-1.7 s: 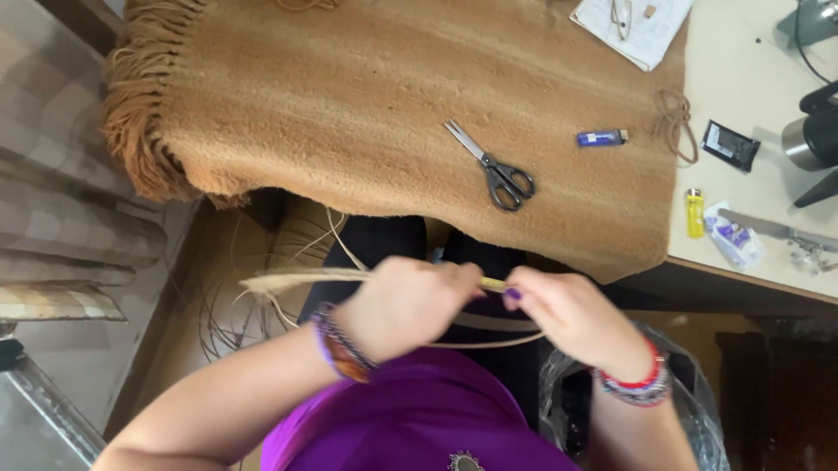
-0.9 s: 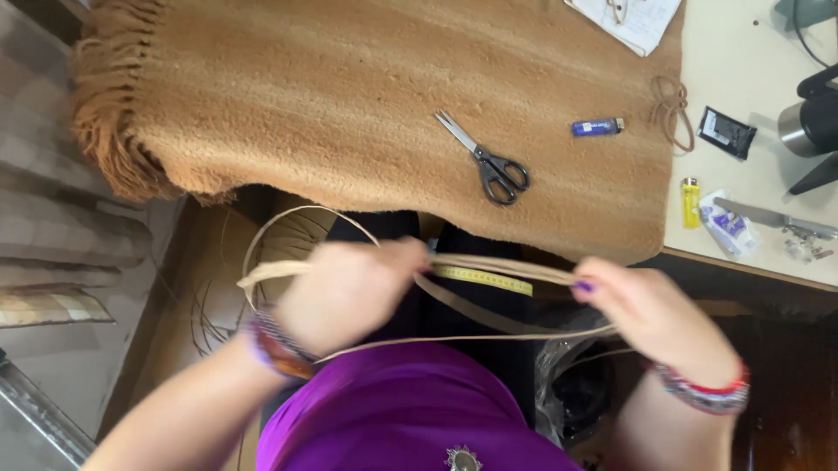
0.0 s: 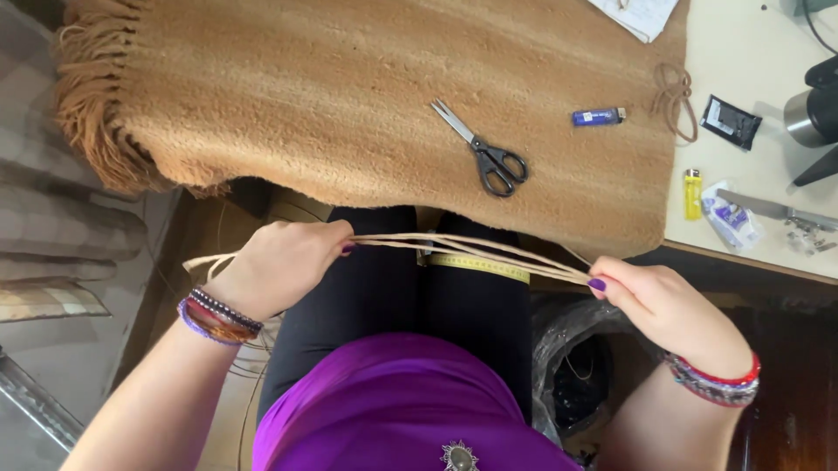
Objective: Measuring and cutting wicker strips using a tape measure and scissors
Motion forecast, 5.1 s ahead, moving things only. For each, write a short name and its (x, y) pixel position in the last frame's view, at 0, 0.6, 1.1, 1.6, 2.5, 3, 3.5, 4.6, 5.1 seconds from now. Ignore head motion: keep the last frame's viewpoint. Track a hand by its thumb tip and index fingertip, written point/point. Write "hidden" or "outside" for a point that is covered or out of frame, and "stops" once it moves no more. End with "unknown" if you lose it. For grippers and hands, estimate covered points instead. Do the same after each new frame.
black-handled scissors: (481, 149) (481, 149) (481, 149) (481, 149) (481, 149) (481, 149) (478, 147) (458, 273) (496, 145)
bundle of wicker strips: (412, 242) (407, 231) (390, 242) (384, 267) (379, 241) (356, 285) (352, 249) (376, 285) (377, 263)
long single wicker strip: hidden hidden hidden hidden hidden hidden (510, 258) (488, 238) (479, 288)
left hand: (346, 246)/(335, 251) (307, 233)/(298, 233) (356, 250)/(366, 246) (447, 274)/(441, 272) (301, 232)/(319, 226) (462, 295)/(473, 237) (391, 235)/(394, 245) (420, 279)/(416, 310) (406, 240)/(404, 269)
right hand: (598, 284)/(606, 295) (617, 291)/(618, 301) (566, 272)/(564, 277) (490, 273)/(482, 270) (554, 269)/(549, 279) (471, 281)/(456, 273) (498, 180)/(500, 149) (467, 311)/(447, 313) (514, 176)/(514, 157)

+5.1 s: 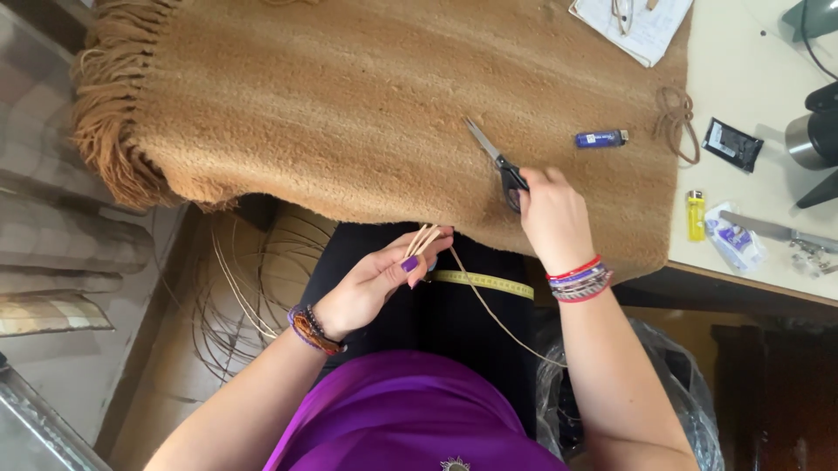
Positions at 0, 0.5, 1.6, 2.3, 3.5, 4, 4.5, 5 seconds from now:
bundle of wicker strips: (386, 281) (391, 282) (449, 281) (429, 258) (436, 279) (429, 285) (429, 248) (433, 256)
long single wicker strip: (487, 309) (444, 249) (429, 233) hidden hidden hidden hidden hidden
left hand: (416, 259)/(413, 288) (413, 220)/(438, 228) (460, 294)/(441, 325) (330, 257)/(325, 250) (383, 279)/(376, 272) (491, 340)/(496, 255) (331, 249)/(327, 246) (362, 258)/(368, 253)
right hand: (522, 195)/(522, 176) (448, 282)/(437, 295) (510, 294)/(512, 310) (602, 322)/(620, 338) (581, 315)/(600, 333) (505, 307)/(514, 305) (620, 314)/(636, 331) (604, 301)/(610, 310)

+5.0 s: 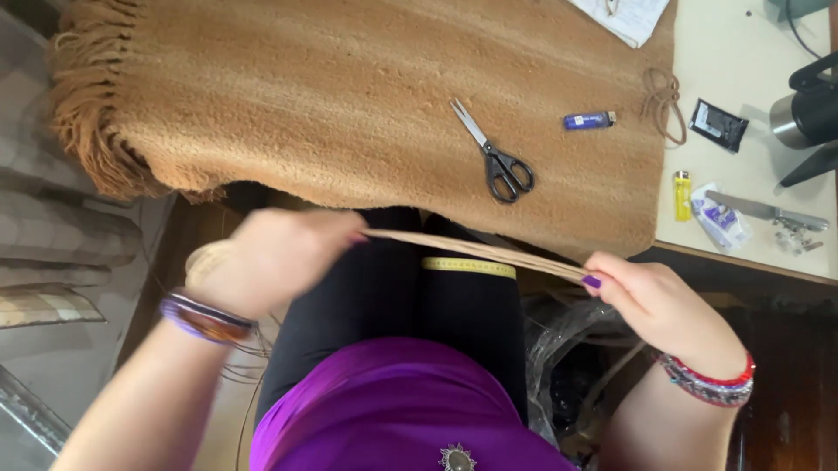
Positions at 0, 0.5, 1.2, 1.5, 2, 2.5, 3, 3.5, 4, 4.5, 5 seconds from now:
black-handled scissors: (491, 153) (491, 153) (491, 153) (491, 153) (491, 153) (491, 153) (491, 153) (506, 165) (474, 272) (466, 280) (495, 228)
bundle of wicker strips: (419, 241) (404, 267) (394, 269) (388, 235) (377, 282) (371, 253) (346, 277) (345, 243) (360, 274) (368, 288) (376, 271)
long single wicker strip: hidden hidden hidden hidden hidden hidden hidden (515, 259) (512, 242) (511, 243) (468, 230)
left hand: (347, 244)/(353, 239) (424, 277)/(425, 276) (431, 281)/(432, 271) (302, 237)/(311, 225) (447, 290)/(442, 285) (352, 248)/(346, 253) (450, 265)/(439, 274) (379, 234)/(382, 241) (404, 253)/(397, 287) (421, 273)/(406, 304) (415, 256)/(413, 285)
right hand: (590, 282)/(596, 291) (505, 279)/(498, 273) (509, 279)/(496, 279) (562, 282)/(561, 292) (486, 287)/(469, 278) (512, 279)/(511, 285) (472, 251)/(468, 244) (516, 203)/(528, 185) (479, 321)/(459, 292) (458, 316)/(448, 300) (492, 274)/(486, 249)

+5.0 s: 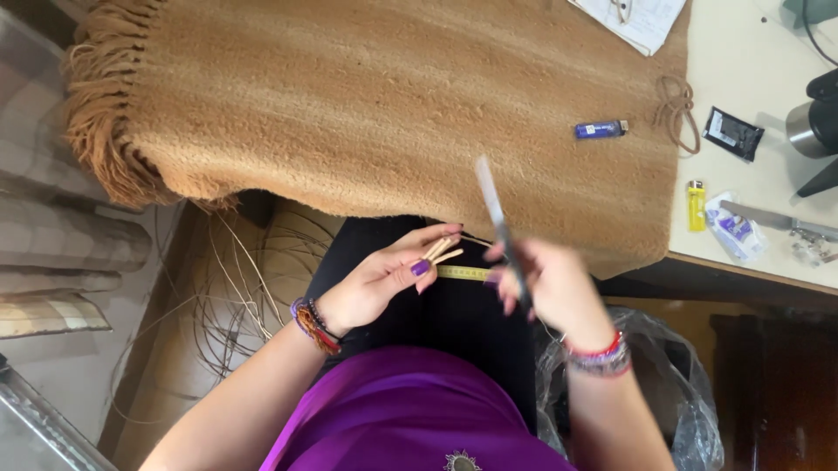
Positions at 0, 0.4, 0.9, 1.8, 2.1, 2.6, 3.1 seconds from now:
black-handled scissors: (505, 237) (537, 156) stops
bundle of wicker strips: (386, 281) (381, 282) (254, 315) hidden hidden hidden hidden
yellow tape measure: (471, 273) (471, 273) (471, 273) (427, 289) (387, 297) (390, 267) (389, 275)
long single wicker strip: (479, 241) (505, 258) (465, 241) (468, 261) (472, 278) (385, 273) (390, 274)
left hand: (426, 266)/(423, 295) (432, 263)/(429, 295) (328, 255)/(325, 239) (392, 277)/(395, 268) (280, 261)/(268, 262) (374, 277)/(375, 260) (370, 267)/(374, 261)
right hand: (502, 283)/(495, 258) (510, 219)/(490, 189) (487, 266)/(471, 252) (485, 284)/(476, 286) (495, 294)/(487, 292) (392, 276)/(394, 273) (405, 279)/(405, 274)

